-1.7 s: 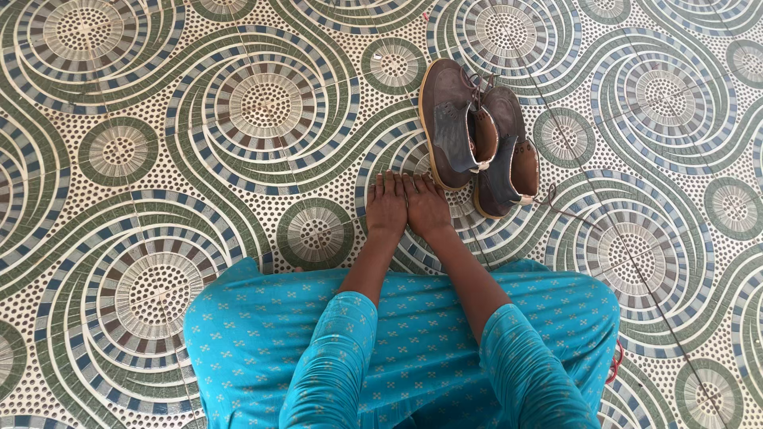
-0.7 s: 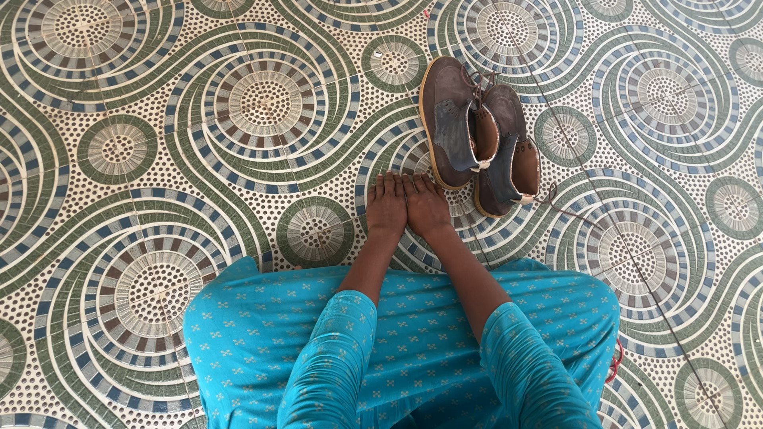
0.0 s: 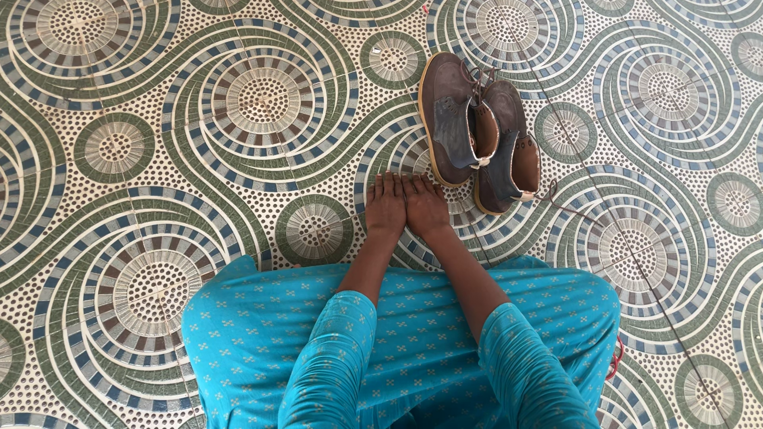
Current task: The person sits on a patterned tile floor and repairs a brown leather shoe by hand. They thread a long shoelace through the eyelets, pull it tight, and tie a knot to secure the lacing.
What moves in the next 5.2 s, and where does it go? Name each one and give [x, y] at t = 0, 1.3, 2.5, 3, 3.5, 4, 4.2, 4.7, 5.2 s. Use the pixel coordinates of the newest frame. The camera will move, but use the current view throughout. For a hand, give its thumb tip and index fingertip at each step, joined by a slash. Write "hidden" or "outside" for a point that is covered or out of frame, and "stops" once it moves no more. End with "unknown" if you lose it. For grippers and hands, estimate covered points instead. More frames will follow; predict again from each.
left hand: [398, 198]/[394, 175] [397, 201]/[394, 176] [396, 201]/[393, 175] [396, 200]/[394, 175] [397, 200]/[392, 176] [395, 201]/[391, 179] [396, 202]/[392, 180] [396, 205]/[392, 182] [372, 208]/[372, 176]
right hand: [408, 201]/[406, 176] [408, 201]/[405, 178] [407, 202]/[405, 177] [406, 201]/[404, 177] [406, 201]/[403, 178] [406, 205]/[403, 180] [405, 206]/[403, 183] [406, 209]/[402, 185] [450, 187]/[469, 154]

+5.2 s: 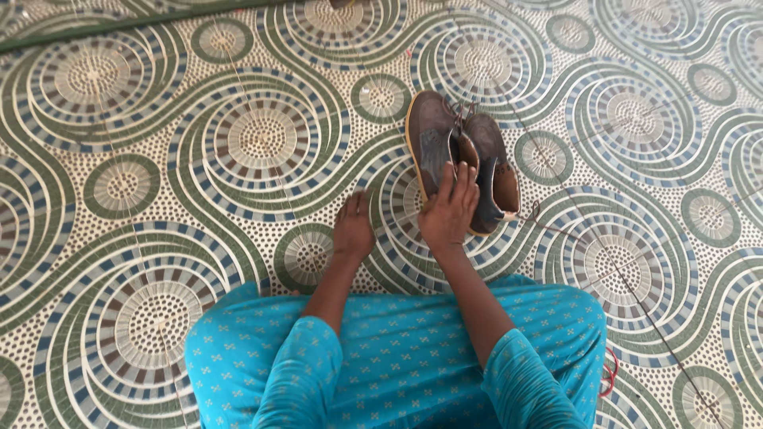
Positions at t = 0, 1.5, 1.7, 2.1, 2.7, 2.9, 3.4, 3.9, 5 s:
brown leather shoe: [435, 139] [418, 179] [419, 182] [405, 196] [406, 197] [408, 198] [409, 199] [410, 196] [393, 222]
brown leather shoe: [492, 170] [503, 175] [496, 181] [469, 190] stops
long brown shoelace: [558, 231] [558, 231] [558, 231] [555, 232] [551, 234] [548, 231] [615, 120] hidden [409, 186]
left hand: [363, 222]/[362, 192] [424, 238]/[413, 216] [421, 240]/[410, 223] [406, 254]/[393, 245] [402, 234]/[396, 230] [395, 230]/[395, 218] [396, 224]/[398, 210] [414, 216]/[404, 189] [314, 205]/[338, 212]
right hand: [436, 198]/[451, 165] [488, 218]/[495, 204] [473, 226]/[473, 212] [501, 204]/[498, 196] [490, 216]/[489, 215] [516, 196]/[513, 205] [730, 105]/[723, 109] [519, 148]/[509, 152] [427, 210]/[417, 187]

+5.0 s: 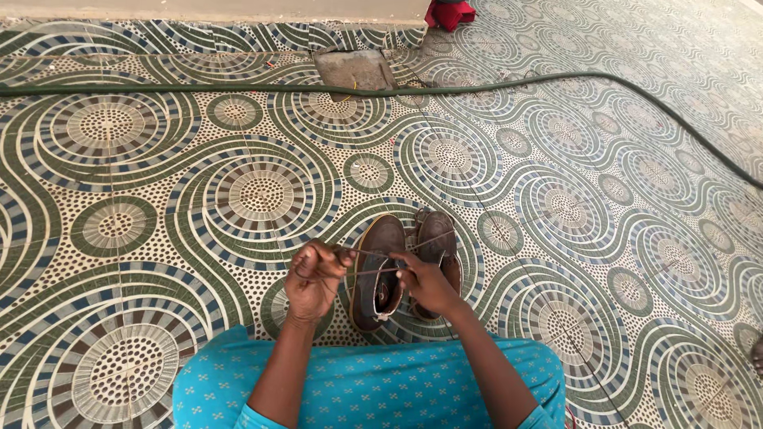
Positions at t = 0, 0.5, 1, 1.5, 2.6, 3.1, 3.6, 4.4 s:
long brown shoelace: [381, 254] [393, 256] [395, 268] [413, 248] [406, 253] [402, 279] [363, 275] [386, 251]
left hand: [307, 250]/[329, 259] [321, 257]/[339, 279] [330, 236]/[337, 225] [390, 270]/[379, 234] [278, 223]/[294, 218] [229, 231]/[227, 218] [273, 228]/[269, 201] [350, 243]/[338, 215]
right hand: [400, 275]/[392, 253] [425, 250]/[430, 235] [448, 255]/[443, 249] [467, 246]/[448, 256] [533, 240]/[515, 236] [561, 260]/[555, 247] [415, 294]/[415, 270] [419, 237]/[411, 244]

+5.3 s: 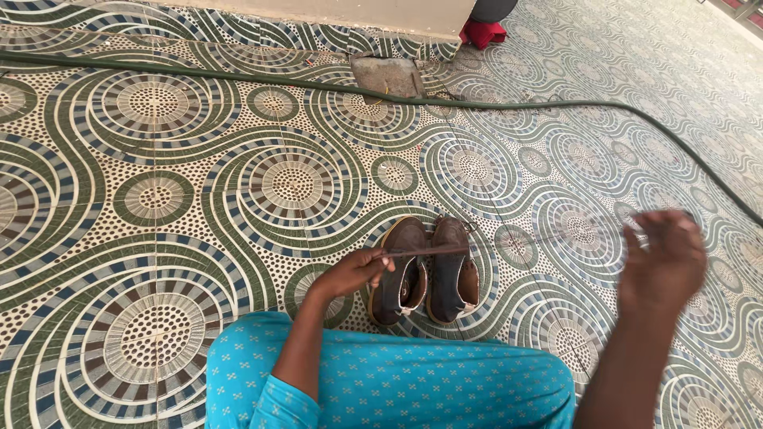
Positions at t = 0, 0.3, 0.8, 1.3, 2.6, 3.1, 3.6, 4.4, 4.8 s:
long brown shoelace: [459, 248] [500, 278] [435, 272] [411, 263] [423, 264] [421, 264] [422, 254] [425, 253] [430, 261]
left hand: [388, 259]/[393, 271] [385, 260]/[390, 278] [366, 230]/[376, 247] [372, 231]/[385, 243] [391, 239]/[407, 245] [393, 241]/[409, 247] [405, 251]/[410, 263] [429, 289]/[432, 289] [420, 292]/[418, 292]
right hand: [677, 223]/[666, 222] [688, 278]/[675, 270] [488, 264]/[490, 253] [391, 295]/[379, 293] [400, 287]/[394, 289] [397, 289]/[390, 287] [436, 271]/[430, 262] [435, 273]/[434, 261] [459, 271]/[460, 258]

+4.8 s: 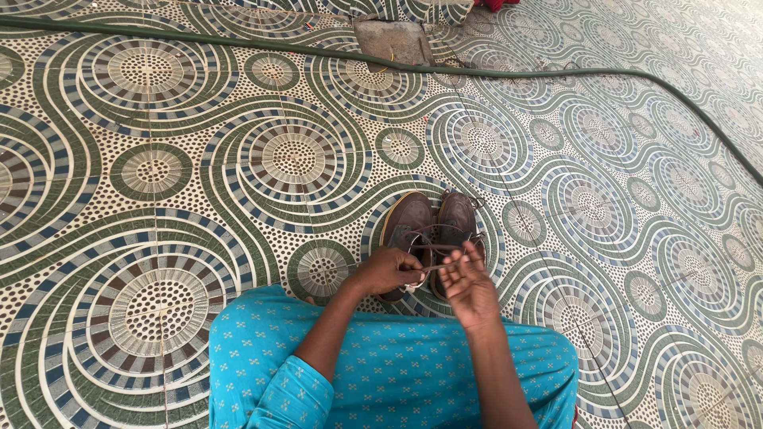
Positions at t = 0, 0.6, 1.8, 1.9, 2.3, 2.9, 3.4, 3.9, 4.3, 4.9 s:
long brown shoelace: [434, 247] [461, 248] [383, 260] [380, 258] [379, 247] [378, 247] [395, 238] [409, 235] [396, 207] [395, 217]
left hand: [423, 277]/[421, 277] [357, 218]/[358, 216] [333, 210]/[334, 208] [335, 207]/[334, 205] [333, 202]/[332, 198] [336, 208]/[336, 203] [333, 207]/[333, 204] [366, 226]/[371, 226] [400, 247]/[403, 252] [419, 281]/[418, 274]
right hand: [463, 258]/[465, 243] [588, 284]/[593, 279] [435, 303]/[432, 288] [410, 301]/[419, 277] [409, 294]/[406, 291] [403, 295]/[402, 297] [464, 271]/[458, 261] [452, 199]/[461, 172] [408, 259]/[397, 259] [433, 261]/[426, 262]

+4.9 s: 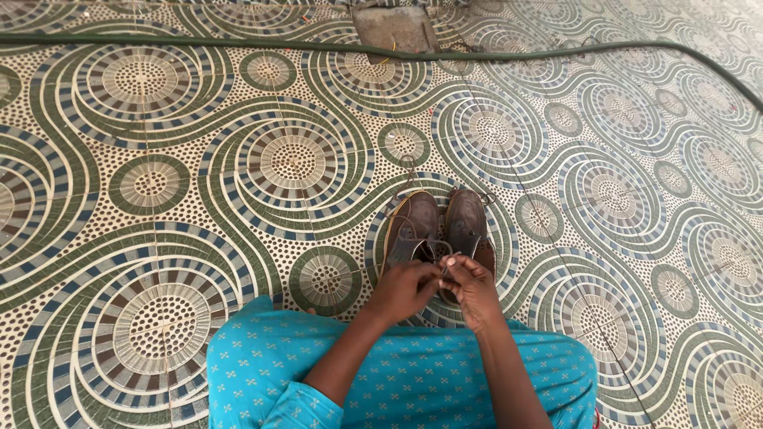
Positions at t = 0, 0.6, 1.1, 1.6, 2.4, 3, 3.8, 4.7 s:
brown leather shoe: [412, 235] [408, 256] [409, 275] stops
long brown shoelace: [408, 217] [402, 214] [400, 206] [396, 219] [394, 240] stops
left hand: [436, 284]/[436, 276] [423, 327]/[428, 324] [414, 266]/[415, 263] [412, 271]/[408, 273] [386, 267]/[384, 269] [392, 269]/[391, 272] [395, 265]/[393, 264] [400, 277]/[401, 276]
right hand: [451, 260]/[444, 261] [438, 248]/[434, 250] [435, 230]/[432, 233] [413, 266]/[408, 267] [416, 276]/[415, 272] [412, 275]/[410, 269] [425, 280]/[424, 275] [418, 290]/[420, 286]

